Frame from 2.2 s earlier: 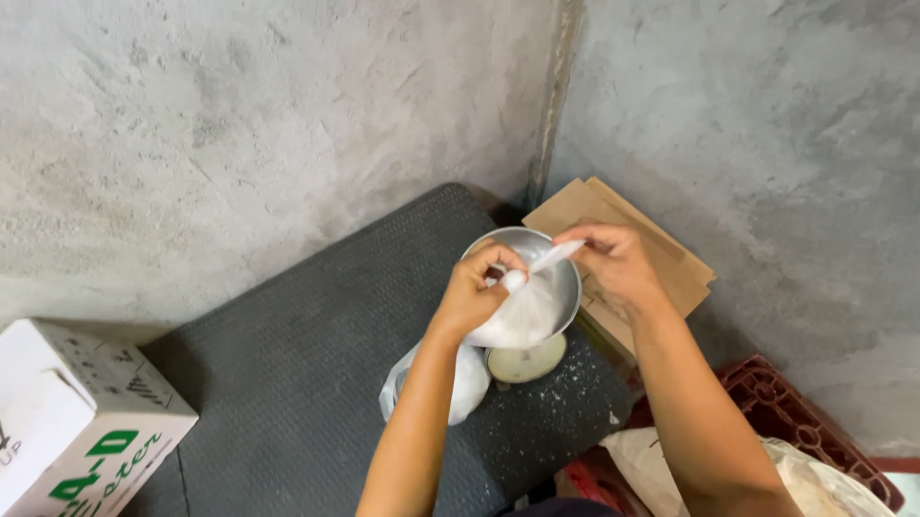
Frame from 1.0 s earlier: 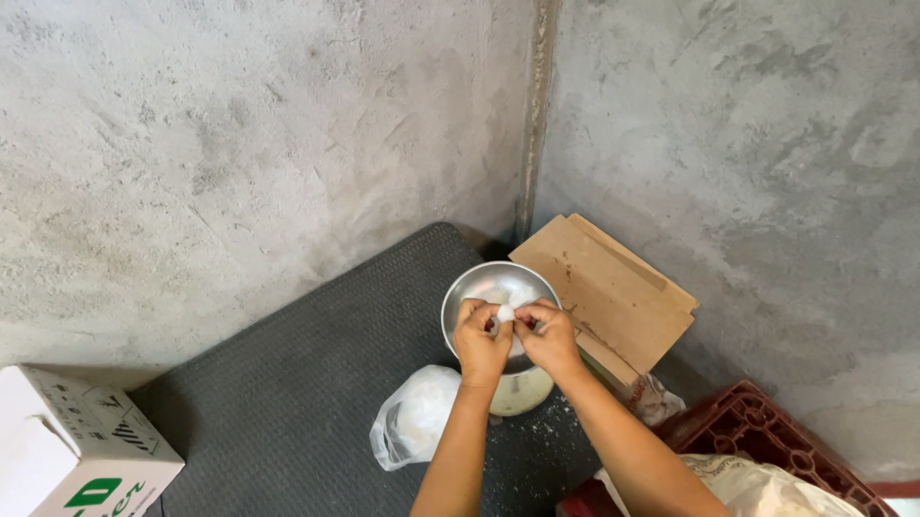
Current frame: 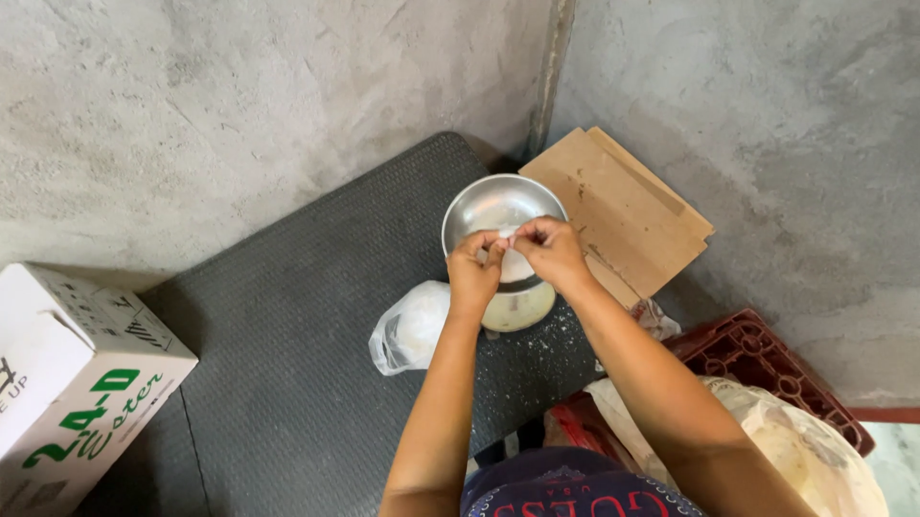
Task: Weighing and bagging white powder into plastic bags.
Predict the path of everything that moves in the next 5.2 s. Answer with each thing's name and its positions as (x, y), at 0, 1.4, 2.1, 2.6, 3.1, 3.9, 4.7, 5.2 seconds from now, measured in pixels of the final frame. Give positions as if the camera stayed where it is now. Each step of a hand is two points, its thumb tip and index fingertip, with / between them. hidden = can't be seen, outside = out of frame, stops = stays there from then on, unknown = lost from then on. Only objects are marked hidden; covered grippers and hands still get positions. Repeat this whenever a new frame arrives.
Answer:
small knotted bag of white powder: (513, 260) (487, 265) outside outside outside outside outside hidden
left hand: (504, 242)/(500, 235) (459, 275)/(454, 264) outside outside outside outside outside outside
right hand: (515, 238)/(515, 237) (504, 241)/(508, 234) outside outside outside outside outside outside

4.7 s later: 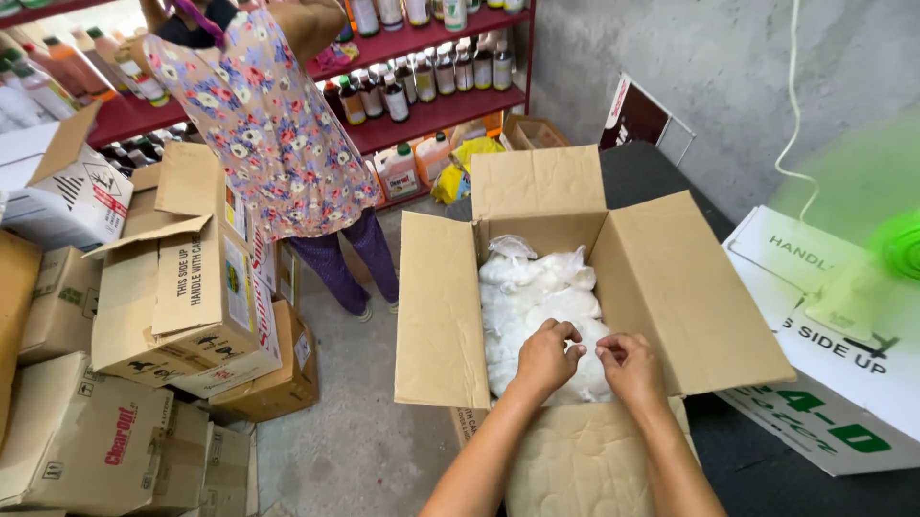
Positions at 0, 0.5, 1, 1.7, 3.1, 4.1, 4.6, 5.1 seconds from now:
left hand: (582, 350)/(576, 342) (583, 397)/(578, 387) (602, 482)/(598, 472) outside outside outside outside outside
right hand: (599, 349)/(602, 345) (591, 382)/(592, 367) (610, 455)/(609, 435) outside outside outside outside outside

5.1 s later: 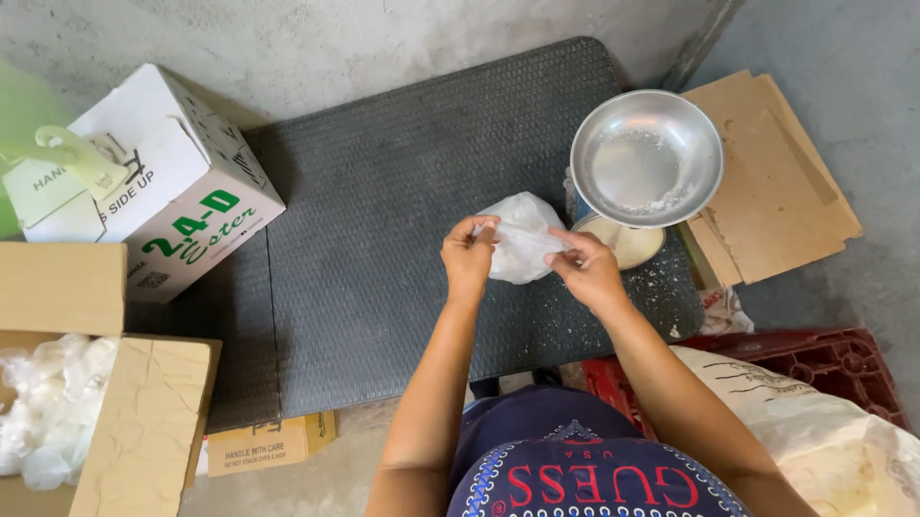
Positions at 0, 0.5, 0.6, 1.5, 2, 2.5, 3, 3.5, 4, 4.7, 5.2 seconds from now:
thin clear plastic bag: (522, 244) (527, 252) (541, 258) (714, 334) (725, 356) (724, 381) (700, 390) (740, 401) (799, 332) (693, 160) (693, 170)
left hand: (493, 226)/(498, 220) (505, 234)/(507, 226) (525, 240)/(527, 240) (680, 320)/(680, 320) (704, 344)/(702, 340) (691, 372)/(687, 355) (676, 363)/(685, 358) (689, 354)/(702, 344) (728, 314)/(756, 305) (647, 178)/(663, 146) (660, 198)/(673, 159)
right hand: (546, 256)/(550, 234) (557, 253)/(551, 242) (576, 254)/(566, 242) (756, 334)/(764, 309) (725, 359)/(732, 341) (775, 386)/(765, 372) (729, 396)/(730, 370) (783, 449)/(789, 426) (844, 368)/(859, 337) (732, 186)/(727, 145) (719, 198)/(716, 163)

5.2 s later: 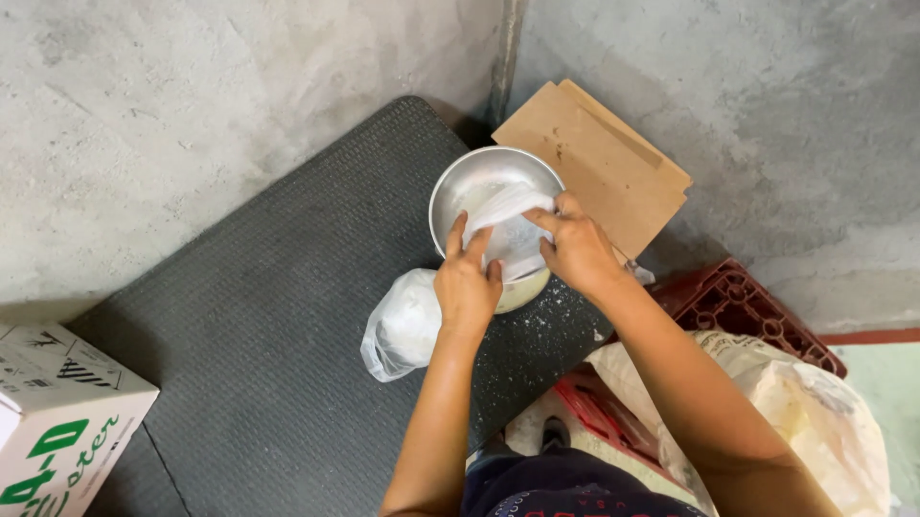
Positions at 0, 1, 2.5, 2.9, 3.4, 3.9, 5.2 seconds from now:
thin clear plastic bag: (509, 230) (567, 265) (567, 265) (567, 265) (567, 265) (567, 265) (479, 236)
red plastic scoop: (759, 503) (759, 503) (738, 464) (742, 448) (739, 448) outside (523, 259)
left hand: (495, 263)/(487, 227) (723, 456)/(709, 421) (743, 457)/(705, 455) (734, 451)/(698, 449) (736, 458)/(704, 455) (765, 460)/(742, 456) (465, 280)/(460, 256)
right hand: (543, 243)/(526, 215) (847, 511)/(846, 486) (752, 486)/(761, 485) (754, 470)/(761, 467) (756, 472)/(761, 462) outside (549, 268)/(558, 263)

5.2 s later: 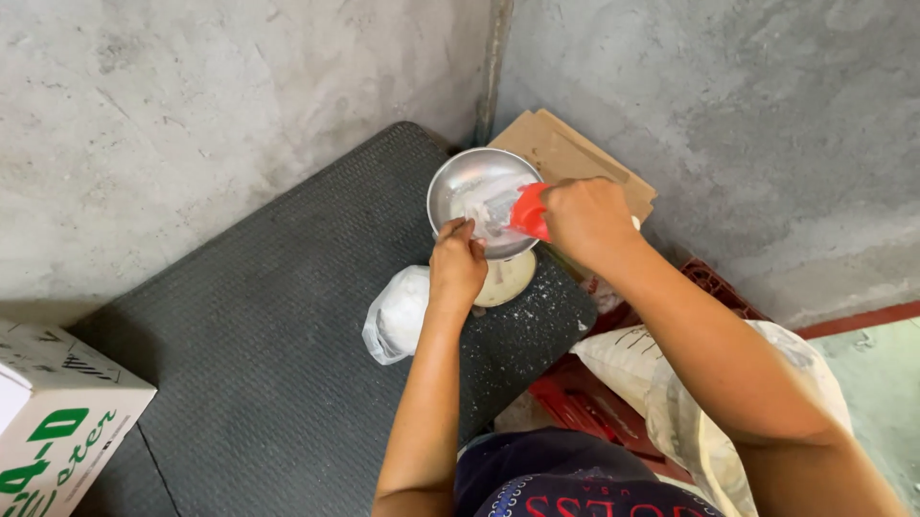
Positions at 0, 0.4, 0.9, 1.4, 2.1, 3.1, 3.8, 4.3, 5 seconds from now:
thin clear plastic bag: (486, 210) (509, 192) stops
red plastic scoop: (529, 211) (627, 270) (885, 435) (831, 480) (782, 409) (761, 410) (761, 417) (749, 403) (746, 407)
left hand: (476, 241)/(472, 221) (525, 267)/(518, 246) (738, 382)/(735, 359) (741, 423)/(713, 386) (720, 398)/(696, 399) stops
right hand: (552, 217)/(559, 213) (657, 279)/(666, 265) outside (860, 503)/(868, 496) (797, 426)/(800, 429) (770, 423)/(781, 425) (778, 430)/(785, 428) (766, 419)/(772, 418) (757, 426)/(762, 421)

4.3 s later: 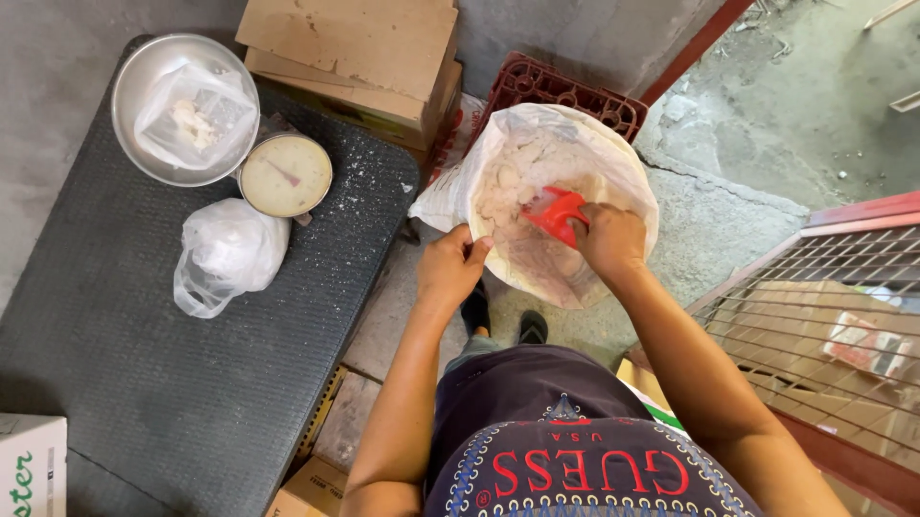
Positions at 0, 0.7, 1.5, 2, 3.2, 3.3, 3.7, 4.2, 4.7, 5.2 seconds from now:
thin clear plastic bag: (194, 116) (194, 116) (194, 116) (194, 116) (198, 137) (195, 136) (195, 113) stops
red plastic scoop: (556, 214) (549, 221) (541, 224) (566, 225) (177, 132) (165, 125) (174, 136) (457, 177) (596, 240) (564, 237)
left hand: (491, 239)/(471, 249) (490, 240)/(471, 251) (496, 241)/(474, 251) (487, 241)/(471, 253) (213, 182)/(182, 158) (210, 183)/(181, 159) (171, 195)/(125, 168) (350, 205)/(333, 181) (476, 238)/(456, 233) (493, 249)/(478, 259)
right hand: (572, 223)/(583, 218) (561, 235)/(569, 226) (553, 233)/(563, 223) (590, 239)/(599, 227) (194, 140)/(204, 123) (190, 124)/(194, 120) (193, 136)/(199, 114) (487, 179)/(496, 176) (620, 243)/(635, 231) (576, 246)/(589, 246)

